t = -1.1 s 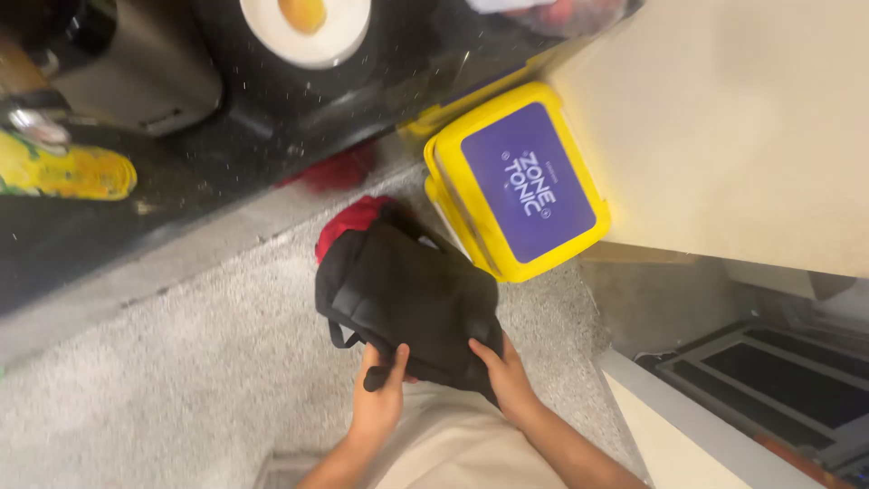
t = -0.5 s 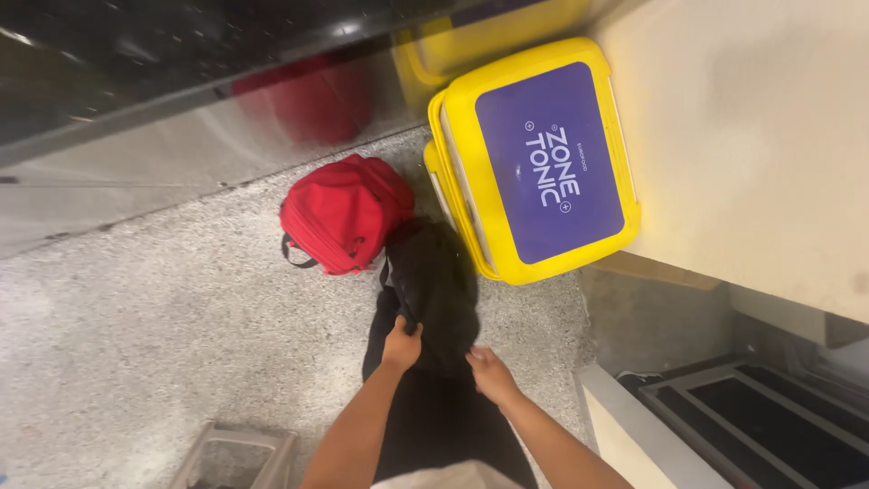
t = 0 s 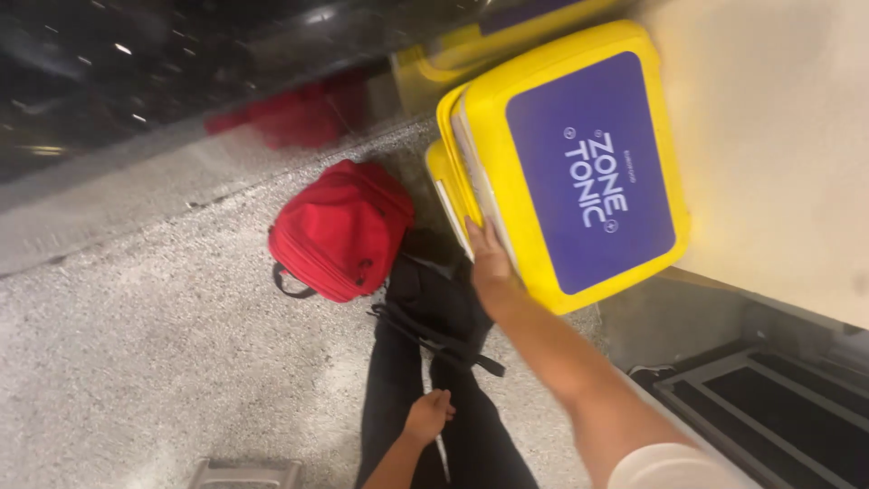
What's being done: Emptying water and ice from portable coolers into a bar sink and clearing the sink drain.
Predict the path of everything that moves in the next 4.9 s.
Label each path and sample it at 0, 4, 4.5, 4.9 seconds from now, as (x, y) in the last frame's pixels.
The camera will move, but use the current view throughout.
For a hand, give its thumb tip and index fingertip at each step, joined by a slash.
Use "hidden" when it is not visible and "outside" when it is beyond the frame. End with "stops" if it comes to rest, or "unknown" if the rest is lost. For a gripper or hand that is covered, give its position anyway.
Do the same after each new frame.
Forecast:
large yellow cooler: (440, 183) (440, 183) (560, 180) (560, 185)
left hand: (446, 395)/(445, 408) (479, 179)/(489, 178) (497, 166)/(516, 168) (547, 209)/(520, 200)

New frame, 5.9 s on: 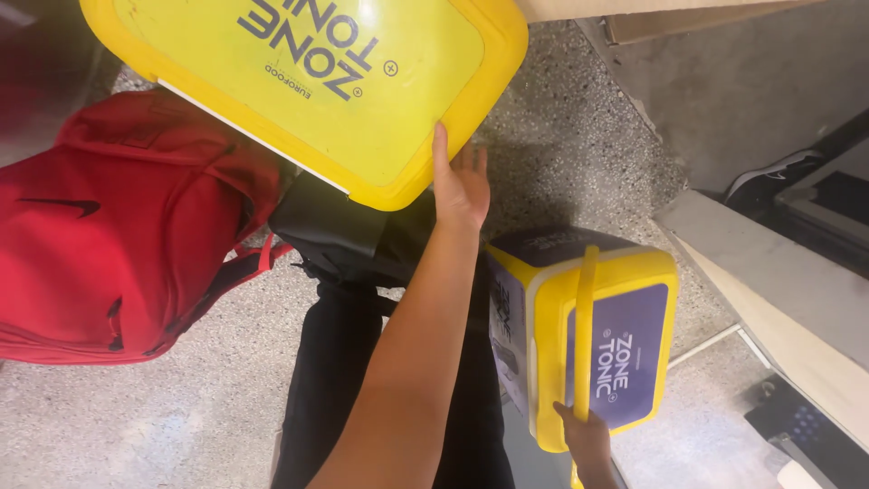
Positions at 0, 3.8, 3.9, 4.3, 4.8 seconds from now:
purple and yellow cooler: (587, 340) (661, 382) (673, 393) (661, 312) (691, 124)
large yellow cooler: (312, 68) hidden (213, 279) (122, 309) outside
right hand: (559, 407)/(564, 423) (638, 436)/(628, 417) (655, 432)/(640, 433) (650, 363)/(643, 342) (709, 188)/(722, 210)

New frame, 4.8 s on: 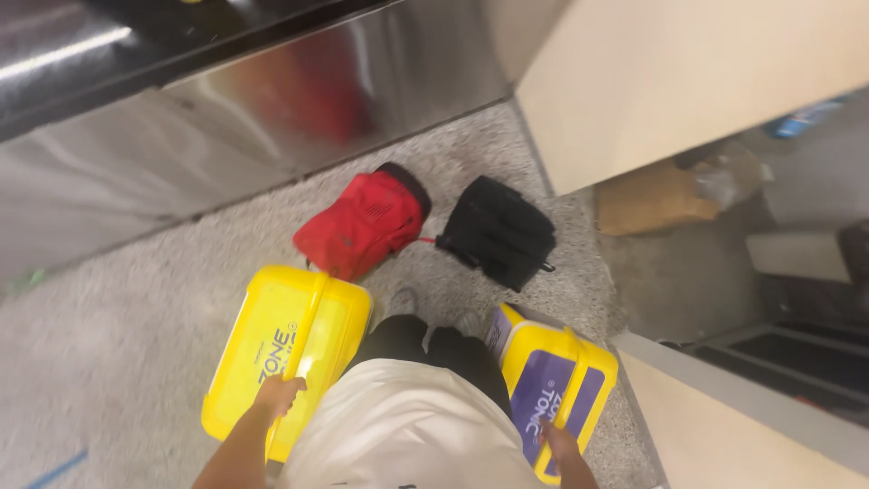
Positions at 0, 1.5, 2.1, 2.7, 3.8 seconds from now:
purple and yellow cooler: (550, 391) (516, 330) hidden hidden hidden
large yellow cooler: (288, 360) (247, 388) (222, 391) outside outside
left hand: (303, 386)/(296, 390) (266, 418)/(260, 428) (243, 427)/(244, 422) outside outside
right hand: (540, 420)/(541, 434) (507, 348)/(515, 358) (284, 335)/(265, 293) outside outside

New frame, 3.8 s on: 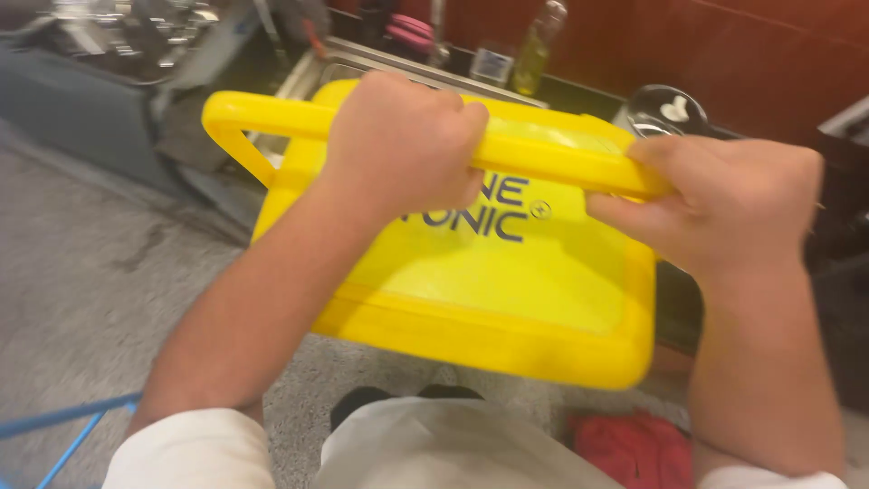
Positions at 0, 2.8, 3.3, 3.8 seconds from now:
large yellow cooler: (468, 231) outside (584, 53) (633, 94)
left hand: (462, 163)/(448, 144) (353, 102)/(339, 67) (431, 110)/(433, 122) (460, 111)/(463, 140)

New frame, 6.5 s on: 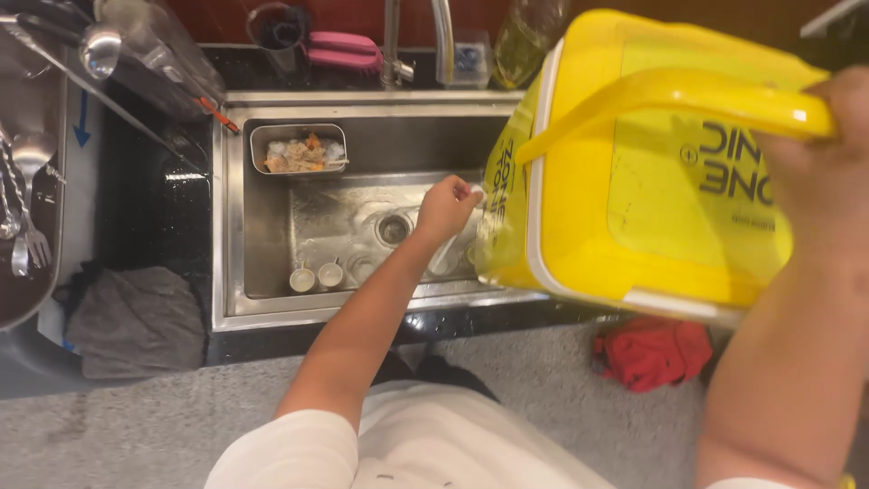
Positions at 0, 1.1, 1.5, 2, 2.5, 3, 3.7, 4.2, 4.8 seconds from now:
large yellow cooler: hidden (746, 194) (757, 211) (764, 236) (756, 240) (737, 230) (717, 227) stops
left hand: (479, 193)/(466, 192) (565, 188)/(524, 200) (568, 194)/(525, 196) (570, 196)/(523, 207) (566, 196)/(522, 203) (566, 194)/(521, 198) (562, 194)/(521, 198) stops

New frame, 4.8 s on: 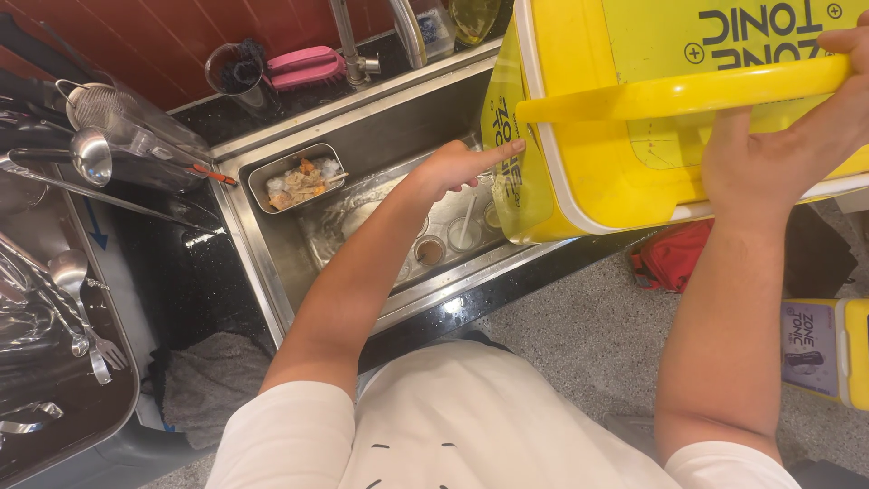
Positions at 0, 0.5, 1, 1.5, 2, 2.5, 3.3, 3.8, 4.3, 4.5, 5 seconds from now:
large yellow cooler: (676, 102) (674, 102) (683, 100) (703, 94) (673, 55) (639, 70) (751, 55) (798, 61) (733, 69) (740, 64) (736, 71)
left hand: (516, 150)/(484, 168) (514, 151)/(484, 169) (516, 152)/(486, 171) (474, 135)/(466, 137) outside outside outside outside outside outside outside
right hand: (741, 103)/(821, 54) (733, 106)/(819, 52) (737, 108)/(824, 61) (731, 157)/(783, 127) (649, 218)/(657, 210) (661, 225)/(663, 214) (676, 172)/(758, 110) (614, 185)/(703, 101) (605, 173)/(667, 113) (601, 167)/(660, 105) (585, 163)/(640, 104)

